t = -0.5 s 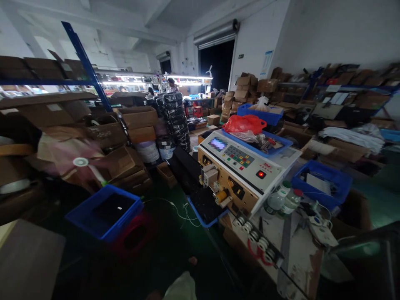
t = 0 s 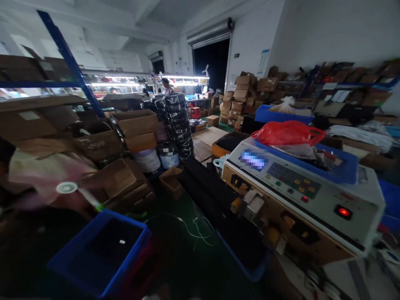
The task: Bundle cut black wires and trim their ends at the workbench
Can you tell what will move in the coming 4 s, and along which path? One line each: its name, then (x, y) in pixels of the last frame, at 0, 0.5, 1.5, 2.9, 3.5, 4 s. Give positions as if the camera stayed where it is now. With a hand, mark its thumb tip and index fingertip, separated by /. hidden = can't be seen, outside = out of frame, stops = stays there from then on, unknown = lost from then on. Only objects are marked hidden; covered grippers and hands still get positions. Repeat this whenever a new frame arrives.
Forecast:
bunch of cut black wires: (203, 204) (203, 204) (205, 195) (203, 194) (201, 198) (201, 197)

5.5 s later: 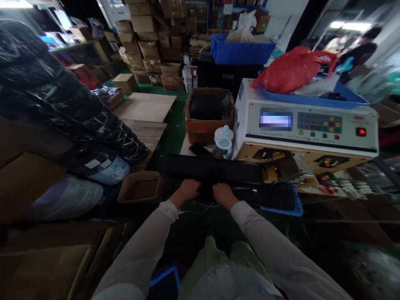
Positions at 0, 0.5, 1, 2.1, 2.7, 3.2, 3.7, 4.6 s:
bunch of cut black wires: (209, 187) (214, 189) (216, 189) (221, 189) (222, 191) (220, 189) (219, 192) hidden
left hand: (198, 192)/(198, 190) (198, 190)/(198, 189) (198, 190)/(197, 189) (248, 192)/(243, 186) (233, 191)/(228, 185) (237, 200)/(235, 190) (203, 195)/(203, 191) unknown
right hand: (217, 192)/(215, 192) (242, 193)/(242, 192) (253, 197)/(252, 190) (268, 204)/(265, 195) (266, 202)/(261, 192) (248, 200)/(243, 192) (247, 200)/(242, 194) unknown

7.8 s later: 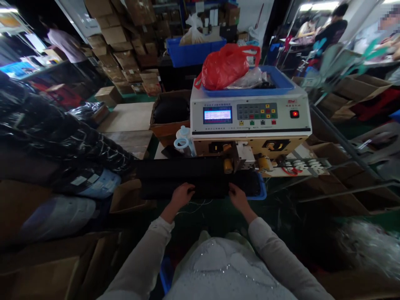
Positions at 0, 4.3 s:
left hand: (194, 191)/(196, 187) (197, 182)/(193, 178)
right hand: (231, 192)/(226, 183) (261, 223)/(253, 215)

